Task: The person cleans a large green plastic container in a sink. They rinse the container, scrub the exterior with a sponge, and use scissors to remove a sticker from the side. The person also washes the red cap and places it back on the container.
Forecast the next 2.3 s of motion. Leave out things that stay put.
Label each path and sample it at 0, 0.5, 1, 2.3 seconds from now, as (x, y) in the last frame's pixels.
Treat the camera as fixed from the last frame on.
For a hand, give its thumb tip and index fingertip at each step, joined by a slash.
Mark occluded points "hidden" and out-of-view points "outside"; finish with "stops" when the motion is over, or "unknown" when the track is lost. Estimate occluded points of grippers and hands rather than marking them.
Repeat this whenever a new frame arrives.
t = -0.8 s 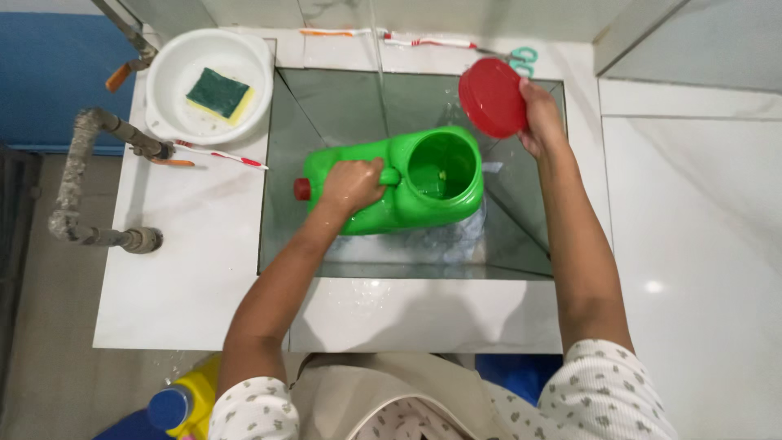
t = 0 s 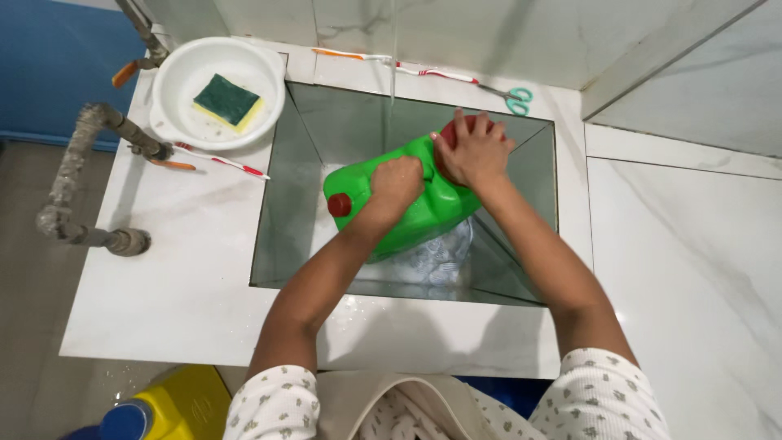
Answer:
large green plastic container: (403, 202) (390, 204) (392, 181) (323, 183)
large red cap: (464, 147) (400, 125) (422, 111) (279, 102)
left hand: (412, 176)/(412, 175) (375, 178)/(361, 167) (384, 149)/(364, 133) (191, 260)/(179, 228)
right hand: (440, 139)/(466, 111) (379, 59)/(374, 68) (390, 55)/(384, 66) (407, 94)/(414, 98)

